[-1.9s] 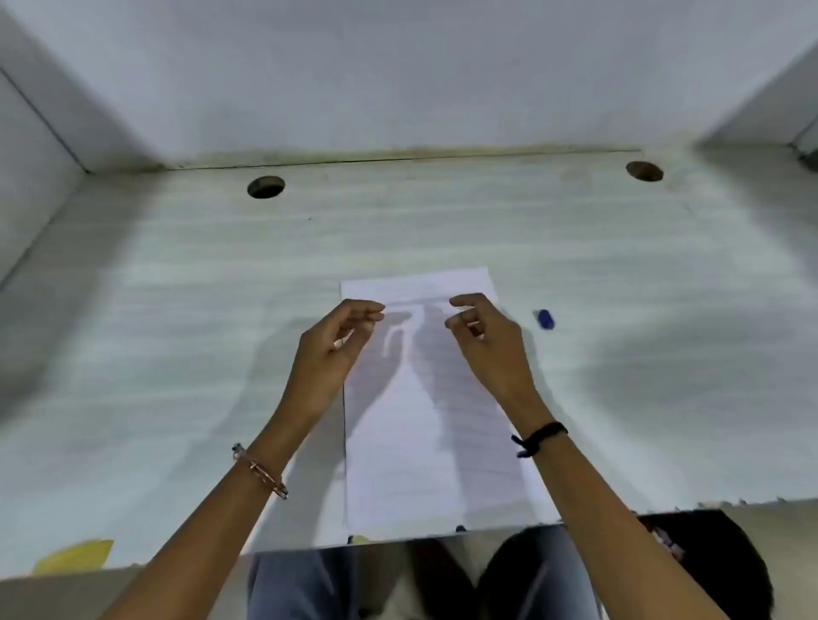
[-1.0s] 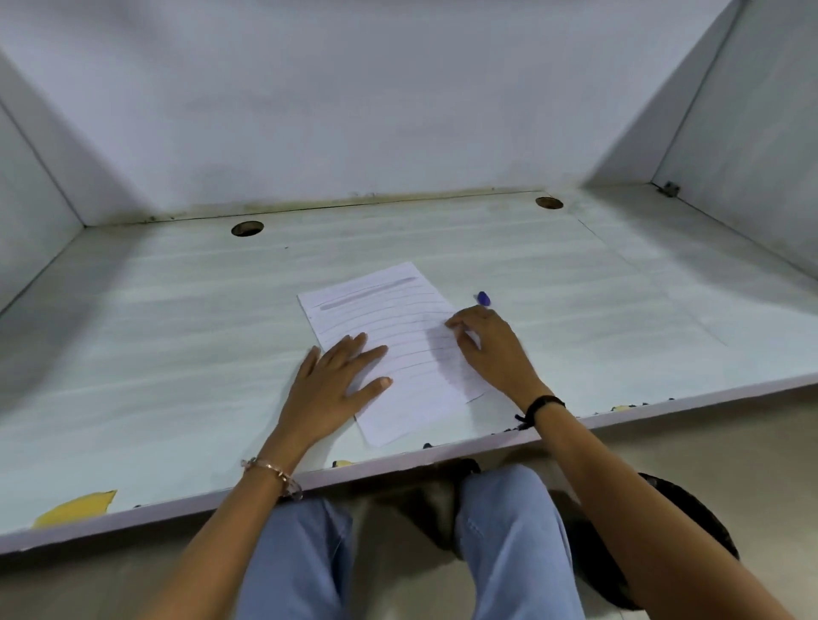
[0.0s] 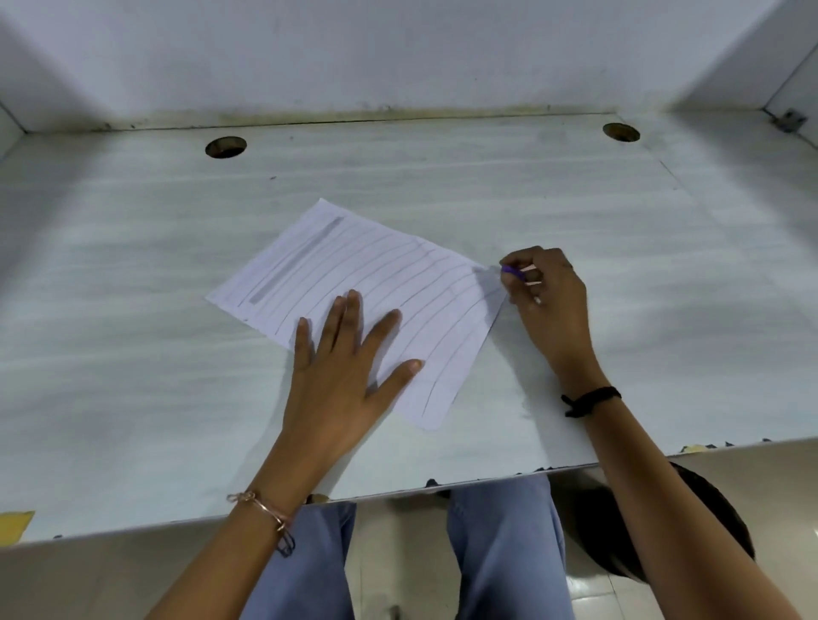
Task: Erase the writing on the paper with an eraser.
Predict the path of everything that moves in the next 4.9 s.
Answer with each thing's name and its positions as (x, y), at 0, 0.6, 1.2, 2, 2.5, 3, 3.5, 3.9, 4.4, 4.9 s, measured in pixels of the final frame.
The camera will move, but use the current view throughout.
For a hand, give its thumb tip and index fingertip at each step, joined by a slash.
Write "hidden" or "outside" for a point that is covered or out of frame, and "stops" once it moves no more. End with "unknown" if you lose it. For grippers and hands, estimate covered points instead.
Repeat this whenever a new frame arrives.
white paper sheet with pencil lines: (368, 299) (348, 301) stops
small purple eraser: (513, 272) (430, 375) (429, 367) (431, 362) (416, 404) (444, 347) (421, 405) (432, 372) (444, 348) (422, 397)
left hand: (413, 359)/(389, 302) (401, 360)/(421, 315) stops
right hand: (510, 274)/(504, 266) (429, 380)/(426, 369) (425, 374)/(422, 368) (425, 370)/(426, 364) (413, 416)/(411, 410) (439, 355)/(438, 349) (417, 416)/(415, 409) (427, 383)/(427, 379) (439, 357)/(438, 355) (421, 408)/(421, 402)

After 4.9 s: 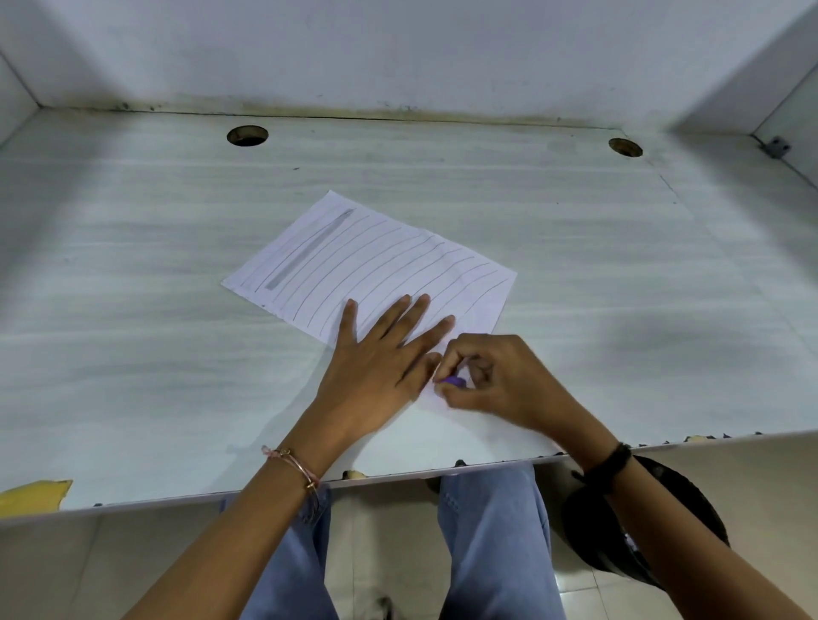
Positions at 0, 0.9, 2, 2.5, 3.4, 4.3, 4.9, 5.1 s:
white paper sheet with pencil lines: (380, 284) (381, 284) (372, 300) stops
small purple eraser: (451, 382) (479, 330) (484, 341) (496, 323) (499, 319) (489, 327) (513, 293) (502, 308)
left hand: (434, 354)/(447, 306) (434, 352)/(446, 304) (478, 380)/(466, 304) (480, 382)/(468, 302) (480, 381)/(470, 302) (485, 358)/(477, 292) stops
right hand: (448, 393)/(449, 387) (468, 341)/(472, 337) (479, 351)/(478, 343) (492, 333)/(487, 326) (489, 331)/(487, 325) (486, 335)/(483, 330) (506, 300)/(506, 299) (498, 317)/(496, 316)

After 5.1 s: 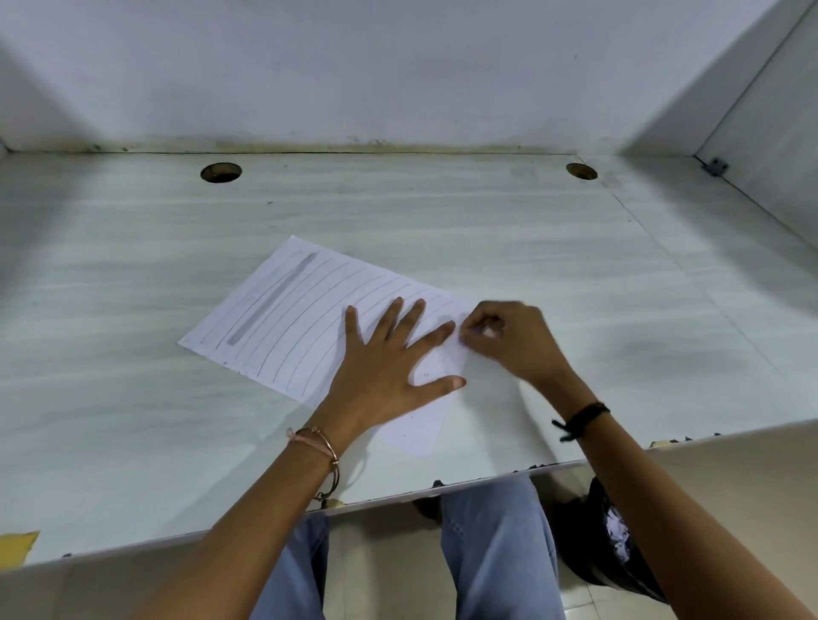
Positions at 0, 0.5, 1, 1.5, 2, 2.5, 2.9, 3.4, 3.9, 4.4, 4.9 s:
small purple eraser: (472, 329) (432, 367) (408, 389) (417, 384) (413, 382) (427, 375) (433, 362) (410, 421) (429, 371) (440, 353) (455, 350)
left hand: (457, 376)/(449, 314) (406, 339)/(422, 319) (391, 365)/(407, 326) (391, 366)/(408, 324) (393, 367)/(407, 324) (393, 369)/(408, 326) (392, 367)/(408, 324) (393, 369)/(408, 326) (392, 368)/(408, 326) (393, 360)/(408, 323) (438, 394)/(425, 325)
right hand: (468, 337)/(467, 337) (428, 377)/(425, 372) (406, 397)/(402, 389) (413, 396)/(408, 388) (410, 396)/(406, 389) (426, 388)/(419, 380) (431, 373)/(428, 365) (409, 435)/(403, 426) (428, 380)/(422, 373) (438, 365)/(433, 360) (453, 361)/(451, 355)

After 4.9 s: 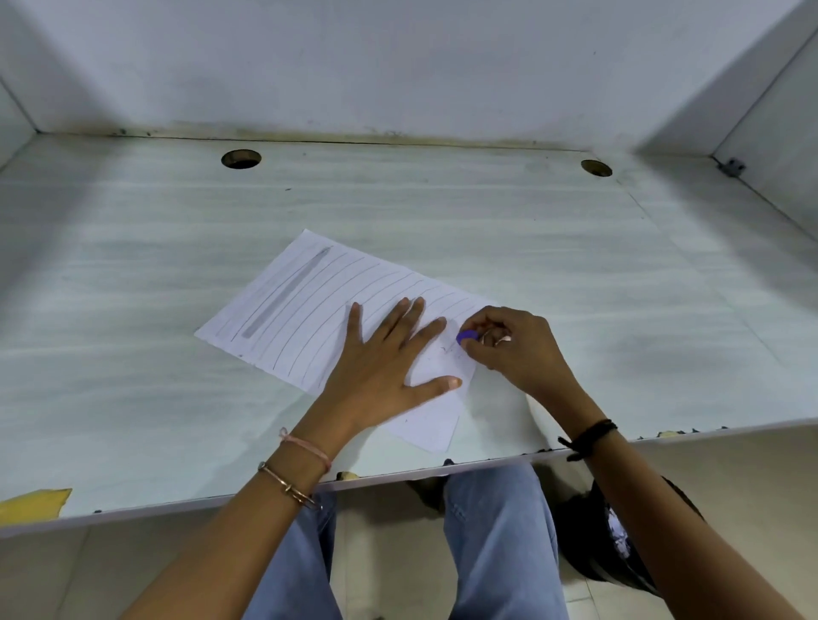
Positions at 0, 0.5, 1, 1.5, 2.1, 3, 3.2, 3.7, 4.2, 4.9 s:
small purple eraser: (469, 336) (461, 341) (456, 336) (473, 326) (454, 339) (455, 343) (496, 302) (490, 307) (490, 305) (420, 358)
left hand: (451, 378)/(439, 312) (456, 385)/(442, 309) (456, 382)/(443, 309) (455, 383)/(442, 309) (456, 383)/(443, 309) (457, 381)/(443, 309) (453, 381)/(440, 307) (454, 381)/(439, 307) (422, 333)/(430, 307) (397, 341)/(411, 307)
right hand: (467, 347)/(465, 341) (464, 354)/(456, 349) (458, 350)/(453, 344) (471, 336)/(468, 329) (459, 346)/(456, 340) (455, 354)/(456, 350) (494, 306)/(494, 305) (488, 315)/(486, 311) (488, 312)/(487, 309) (414, 363)/(412, 359)

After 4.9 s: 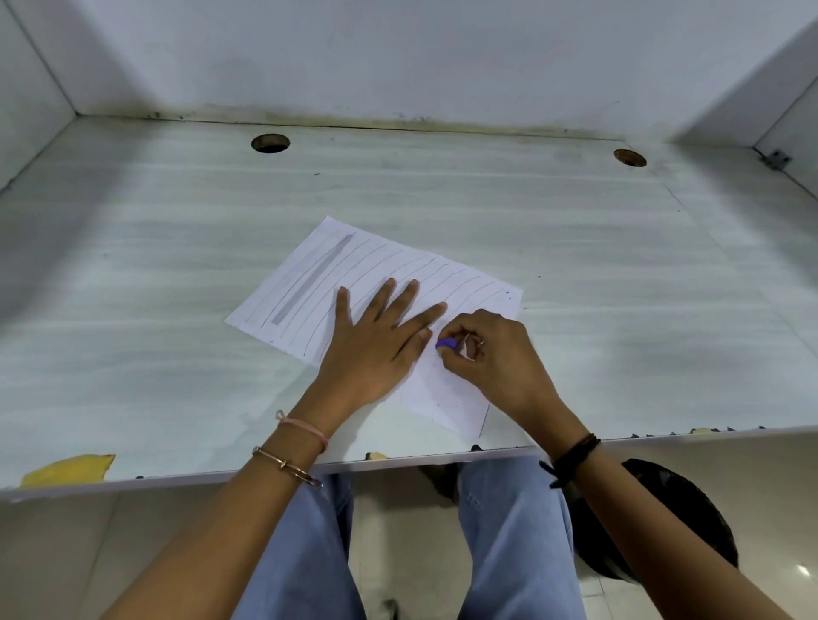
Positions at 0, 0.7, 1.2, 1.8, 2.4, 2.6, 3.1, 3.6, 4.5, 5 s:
small purple eraser: (449, 344) (451, 334) (443, 351) (448, 346) (437, 361) (446, 361) (450, 335) (434, 390) (461, 340) (456, 337)
right hand: (442, 349)/(441, 345) (444, 346)/(444, 341) (439, 362)/(439, 358) (444, 359)/(444, 354) (433, 373)/(434, 366) (442, 372)/(441, 367) (441, 345)/(443, 341) (432, 400)/(430, 395) (455, 353)/(453, 347) (451, 354)/(449, 348)

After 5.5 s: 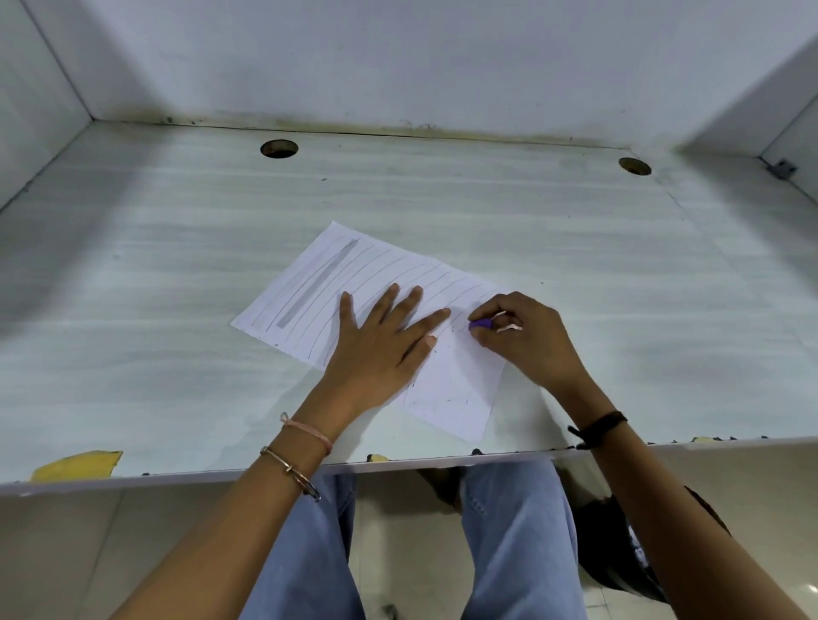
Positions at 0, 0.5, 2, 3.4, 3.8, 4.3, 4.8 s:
small purple eraser: (481, 325) (488, 320) (511, 306) (524, 287) (518, 286) (487, 316) (470, 334)
left hand: (432, 332)/(444, 299) (469, 369)/(456, 301) (469, 369)/(464, 301) (495, 343)/(483, 286) (495, 344)/(483, 285) (495, 347)/(483, 286) (443, 296)/(460, 274)
right hand: (476, 331)/(475, 324) (490, 330)/(482, 321) (510, 318)/(503, 314) (522, 298)/(519, 294) (516, 296)/(512, 292) (487, 326)/(485, 323) (468, 344)/(463, 339)

